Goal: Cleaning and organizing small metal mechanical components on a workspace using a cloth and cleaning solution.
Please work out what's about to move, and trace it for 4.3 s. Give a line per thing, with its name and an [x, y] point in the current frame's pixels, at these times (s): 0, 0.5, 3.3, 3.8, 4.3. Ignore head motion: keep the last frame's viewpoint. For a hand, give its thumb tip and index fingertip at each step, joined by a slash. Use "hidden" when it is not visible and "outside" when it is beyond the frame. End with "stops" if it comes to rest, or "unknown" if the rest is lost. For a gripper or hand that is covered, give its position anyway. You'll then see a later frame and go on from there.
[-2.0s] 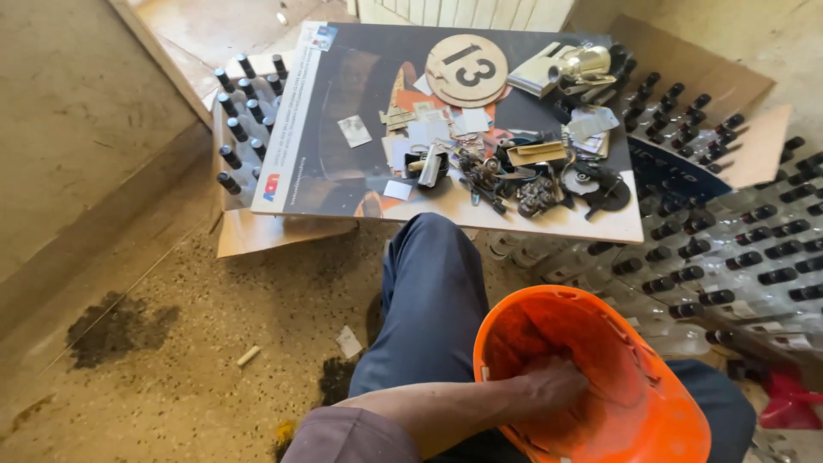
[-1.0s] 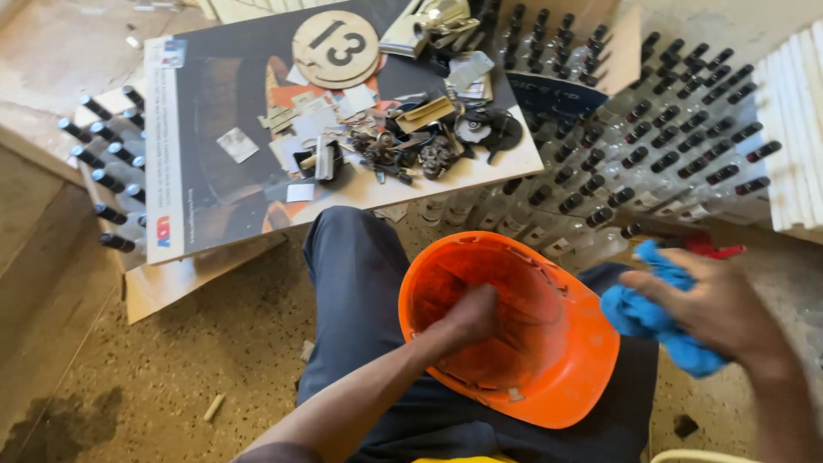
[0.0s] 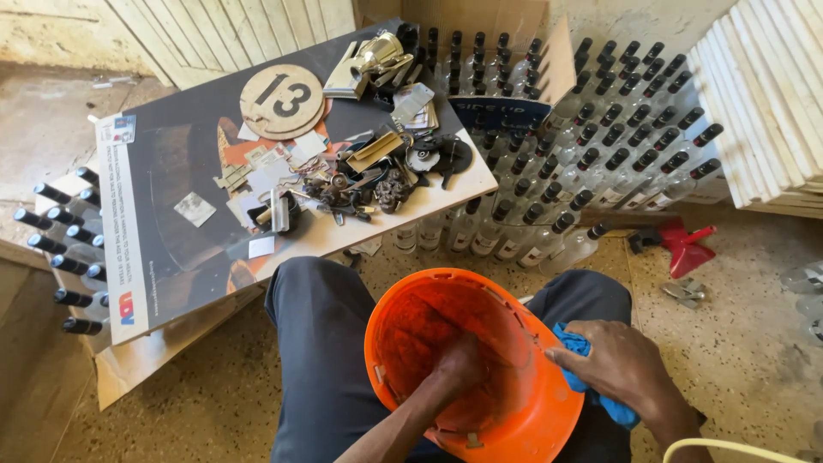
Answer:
orange hard hat: [471, 367] [473, 359] hidden hidden [475, 345]
blue cloth: [585, 369] [588, 374] hidden hidden [458, 378]
tiny metal piece: hidden [493, 360] [349, 172] hidden hidden
left hand: [458, 368]/[458, 372] [508, 359]/[496, 369] [343, 167]/[344, 167] [355, 157]/[348, 165] [445, 261]/[449, 233]

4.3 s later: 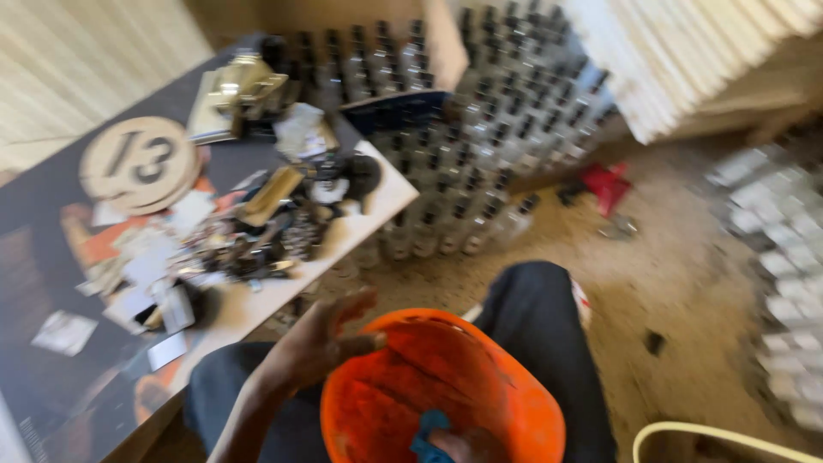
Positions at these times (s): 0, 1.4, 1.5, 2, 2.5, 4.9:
orange hard hat: [440, 392] [628, 221] [667, 257] [639, 356] [630, 399] hidden
blue cloth: [432, 437] [664, 307] [674, 322] [647, 400] [674, 380] [605, 230]
gold trophy ornament with red centre: [615, 229] [615, 229] [615, 229] [615, 229] [615, 229] [590, 228]
left hand: [374, 334]/[372, 292] [521, 226]/[507, 213] [487, 286]/[480, 273] [462, 331]/[450, 325] [461, 337]/[452, 330] unknown
right hand: [426, 457]/[427, 450] [667, 287]/[671, 304] [684, 308]/[684, 325] [625, 395]/[637, 400] [679, 371]/[677, 388] [602, 241]/[606, 220]

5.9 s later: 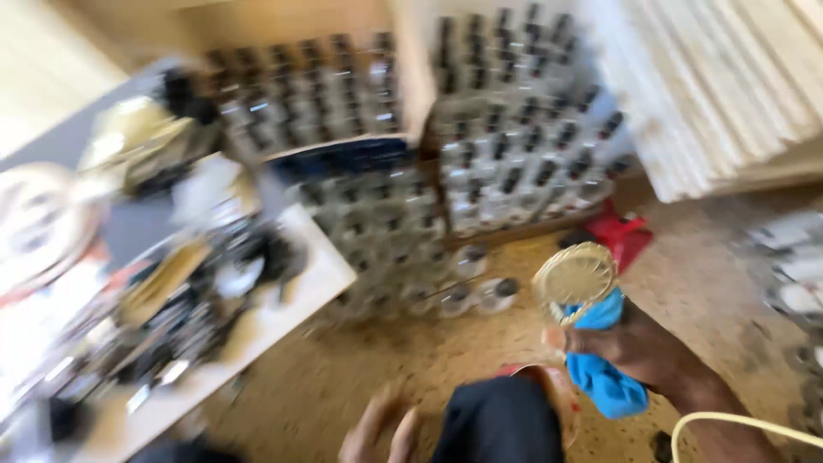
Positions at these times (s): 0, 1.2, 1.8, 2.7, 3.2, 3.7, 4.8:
blue cloth: [602, 360] [300, 270] [242, 377] [298, 462] [294, 452] outside [469, 355]
gold trophy ornament with red centre: [574, 280] outside outside [252, 459] [266, 447] [278, 437] [138, 250]
small grey metal block: hidden [336, 217] [311, 200] stops
left hand: [415, 414]/[400, 389] [132, 438]/[206, 389] [222, 414]/[265, 380] [225, 426]/[291, 404] [214, 419]/[271, 388] [241, 402]/[300, 401] [103, 245]/[100, 247]
right hand: [549, 337]/[565, 334] [277, 252]/[299, 258] [238, 386]/[258, 374] [262, 418]/[301, 431] [267, 440]/[280, 408] outside [456, 316]/[458, 331]

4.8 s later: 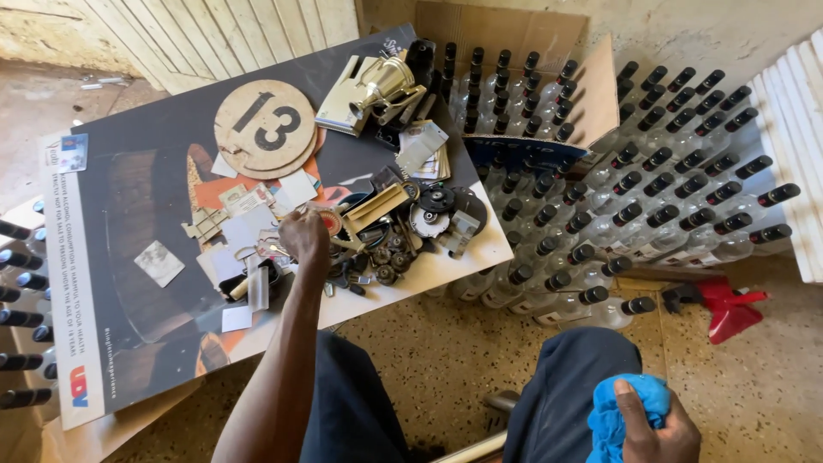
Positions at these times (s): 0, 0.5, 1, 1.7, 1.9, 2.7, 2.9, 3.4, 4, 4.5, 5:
blue cloth: [626, 414] [621, 409] [619, 414] outside outside [459, 418] [461, 439] outside outside outside [609, 460]
small grey metal block: [460, 231] [460, 231] [452, 241] [452, 441] [426, 447] [416, 426] [421, 431] [413, 422] [435, 404] [452, 428] [412, 357]
left hand: [314, 212]/[306, 212] [453, 252]/[461, 239] [448, 261]/[451, 252] [436, 395]/[435, 447] [423, 414]/[452, 402] [409, 401]/[443, 375] [410, 409]/[444, 380] [408, 400]/[436, 379] [422, 407]/[417, 413] [449, 418]/[441, 424] [380, 369]/[401, 356]
right hand: [624, 377]/[614, 389] [623, 376]/[611, 389] [620, 378]/[607, 390] [460, 428]/[453, 419] outside [455, 412]/[467, 397] [455, 429]/[467, 421] [429, 461]/outside outside [463, 446]/[459, 433] [599, 417]/[607, 415]

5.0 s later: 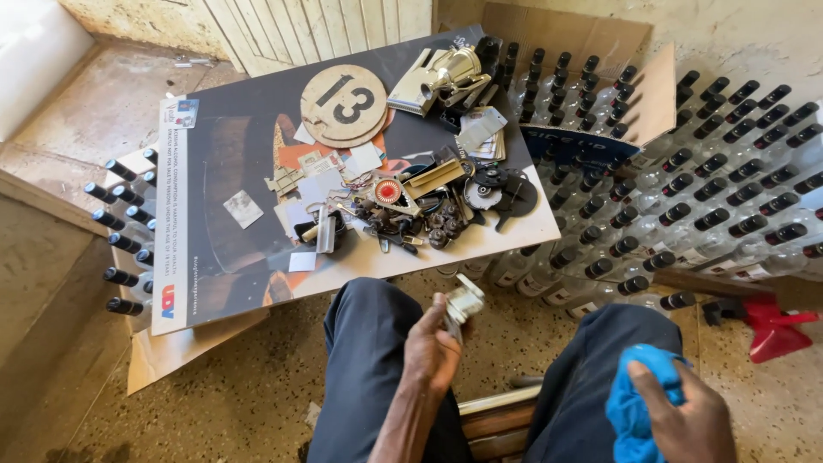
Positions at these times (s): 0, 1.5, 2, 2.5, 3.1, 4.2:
blue cloth: [642, 399] hidden hidden [625, 358] [617, 348] [535, 200]
small grey metal block: [463, 301] [343, 162] [347, 157] [348, 164] stops
left hand: [440, 297]/[456, 294] [335, 148]/[331, 148] [357, 164]/[355, 160] [425, 215]/[404, 212] [430, 234]/[441, 243] [478, 176]/[477, 159]

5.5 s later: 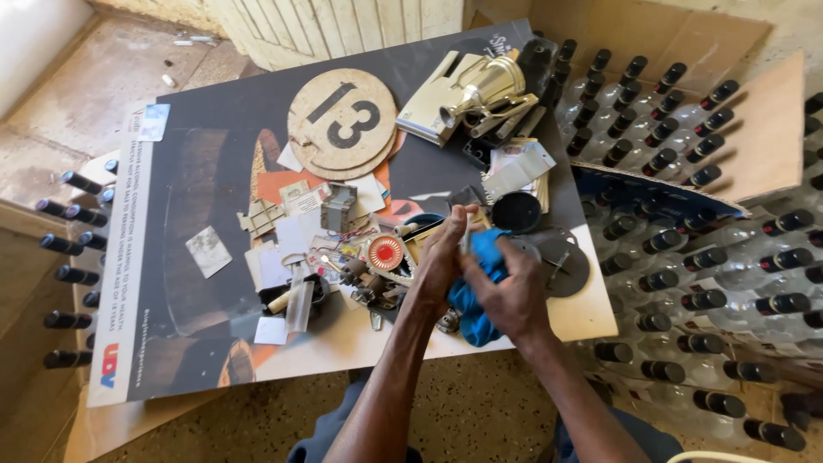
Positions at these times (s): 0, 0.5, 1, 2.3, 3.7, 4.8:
blue cloth: [478, 288] [456, 286] [469, 299] [506, 309] outside outside
round metal gear disc: [465, 239] [423, 244] [442, 249] [462, 244] [782, 462] hidden
left hand: [462, 208]/[477, 206] [395, 217]/[435, 198] [427, 220]/[462, 201] [448, 206]/[486, 204] [495, 219]/[518, 213] [483, 219]/[497, 218]
right hand: [461, 263]/[475, 272] [445, 253]/[466, 265] [448, 281]/[470, 290] [480, 287]/[505, 298] outside outside

